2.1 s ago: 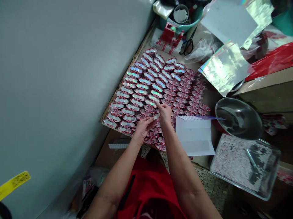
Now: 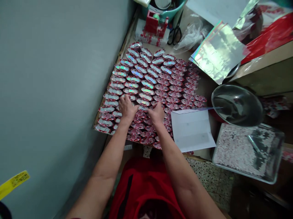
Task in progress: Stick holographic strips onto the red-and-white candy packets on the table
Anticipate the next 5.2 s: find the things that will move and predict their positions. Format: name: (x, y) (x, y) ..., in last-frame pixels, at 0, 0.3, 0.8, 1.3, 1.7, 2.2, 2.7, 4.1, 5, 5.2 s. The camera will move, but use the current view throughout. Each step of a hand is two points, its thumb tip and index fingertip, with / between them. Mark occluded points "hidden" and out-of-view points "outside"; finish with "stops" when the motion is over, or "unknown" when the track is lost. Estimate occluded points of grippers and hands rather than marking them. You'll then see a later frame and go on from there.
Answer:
white sticker backing sheet: (192, 130) (192, 130) (196, 134) (194, 137) (193, 135) (192, 136) (187, 141) (194, 129) stops
holographic strip: hidden hidden hidden hidden hidden hidden hidden (145, 128) (140, 114) (139, 114)
holographic strip: hidden hidden hidden hidden hidden hidden hidden (153, 138) (144, 124) (144, 124)
left hand: (137, 106)/(131, 98) (140, 103)/(136, 100) (187, 127)/(192, 126) (189, 124)/(187, 123) (183, 116)/(187, 115) (184, 119)/(185, 117) (181, 121)/(184, 120) (140, 125)/(139, 125) (135, 111)/(135, 112) (135, 112)/(134, 112)
right hand: (148, 110)/(153, 106) (150, 110)/(149, 108) (209, 120)/(207, 123) (202, 125)/(198, 122) (193, 119)/(190, 113) (191, 125)/(186, 119) (192, 127)/(186, 122) (149, 129)/(150, 130) (144, 115)/(144, 117) (143, 115)/(144, 116)

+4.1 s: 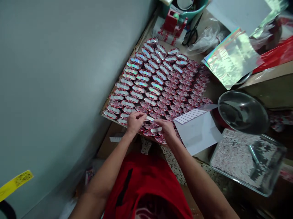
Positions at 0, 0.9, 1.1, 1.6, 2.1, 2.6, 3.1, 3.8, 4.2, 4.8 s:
white sticker backing sheet: (198, 129) (198, 129) (198, 129) (198, 129) (198, 129) (198, 129) (198, 129) (198, 129) (202, 129) (186, 136)
holographic strip: (150, 119) (147, 106) (146, 106) (144, 105) (144, 105) (144, 105) (144, 105) hidden hidden hidden
holographic strip: (156, 130) (149, 117) (149, 117) (152, 116) (146, 119) (142, 111) (142, 111) (145, 106) hidden hidden
left hand: (146, 115)/(145, 116) (143, 103)/(142, 104) (143, 103)/(142, 104) (144, 106)/(141, 107) (143, 116)/(141, 119) (138, 107)/(136, 108) (138, 107)/(136, 108) (145, 104)/(140, 101) (191, 129)/(192, 127) (201, 121)/(195, 123)
right hand: (154, 120)/(155, 122) (150, 108)/(150, 110) (150, 108)/(150, 109) (151, 105)/(156, 112) (148, 106)/(152, 114) (146, 111)/(149, 110) (146, 111)/(149, 111) (148, 110)/(151, 114) (204, 111)/(203, 112) (211, 123)/(205, 116)

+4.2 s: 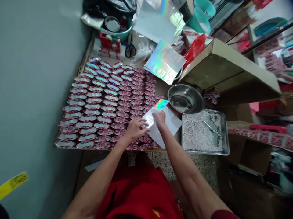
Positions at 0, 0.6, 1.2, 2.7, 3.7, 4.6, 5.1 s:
white sticker backing sheet: (163, 123) (152, 135) (157, 145) (162, 126) stops
holographic strip: hidden hidden hidden (154, 127) (104, 134) (105, 134) (100, 137)
left hand: (149, 128)/(149, 126) (154, 119)/(151, 121) (162, 124)/(157, 125) (138, 119)/(143, 124) (99, 133)/(99, 133) (100, 132)/(91, 130) (98, 146)/(106, 147)
right hand: (154, 109)/(156, 110) (160, 118)/(154, 114) (163, 125)/(160, 122) (162, 129)/(160, 131) (111, 132)/(112, 133) (111, 131)/(121, 128) (109, 129)/(115, 135)

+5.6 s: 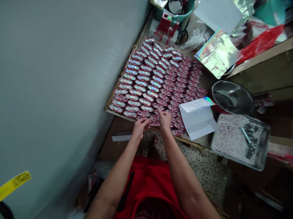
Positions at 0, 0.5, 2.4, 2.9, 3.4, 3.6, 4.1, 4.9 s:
white sticker backing sheet: (198, 118) (198, 118) (198, 118) (186, 124) (190, 128) (191, 126) (201, 114) (201, 114)
left hand: (152, 119)/(149, 121) (152, 120)/(150, 121) (173, 102)/(170, 102) (198, 103)/(194, 107) (206, 107)/(198, 109) (205, 106)/(200, 110) (202, 99)/(197, 100) (166, 133)/(161, 132)

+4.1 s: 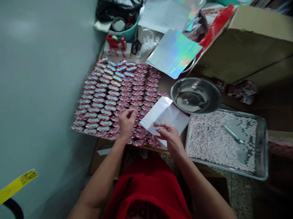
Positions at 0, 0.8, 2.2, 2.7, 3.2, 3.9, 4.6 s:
holographic strip: hidden (112, 148) (103, 135) stops
holographic strip: hidden (112, 168) hidden (105, 146) (106, 149) (114, 139) (114, 138)
left hand: (138, 110)/(138, 111) (106, 150)/(110, 147) (99, 135)/(91, 135) (96, 144)/(101, 145) (104, 151)/(105, 149) (111, 139)/(110, 140) (111, 138)/(110, 139)
right hand: (156, 127)/(156, 127) (111, 152)/(117, 152) (108, 134)/(113, 134) (106, 133)/(111, 136) unknown

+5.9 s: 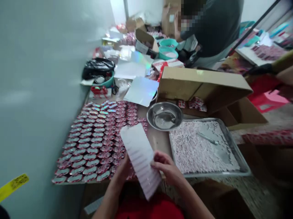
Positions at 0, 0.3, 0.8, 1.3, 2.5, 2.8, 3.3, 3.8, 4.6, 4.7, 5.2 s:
white sticker backing sheet: (141, 159) (152, 131) (79, 97) (100, 59) (117, 68) stops
full holographic sticker sheet: (141, 91) (141, 91) (141, 91) (142, 91) (137, 136) (139, 137) (158, 160) (163, 156) (160, 159) (162, 160) (159, 160)
left hand: (133, 149)/(135, 148) (139, 129)/(141, 126) (73, 95)/(74, 95) (113, 83)/(109, 83) (144, 110)/(142, 112) (149, 114)/(147, 117) (168, 143)/(167, 144) (159, 140)/(157, 144) (156, 140)/(157, 141) (155, 141)/(154, 141) (148, 139)/(148, 135)
right hand: (150, 162)/(151, 161) (167, 135)/(165, 132) (141, 105)/(141, 102) (144, 104)/(144, 103) (149, 112)/(151, 108) (155, 119)/(155, 116) (172, 144)/(174, 146) (171, 139)/(169, 139) (164, 138)/(162, 141) (164, 137)/(163, 141) (156, 138)/(157, 140)

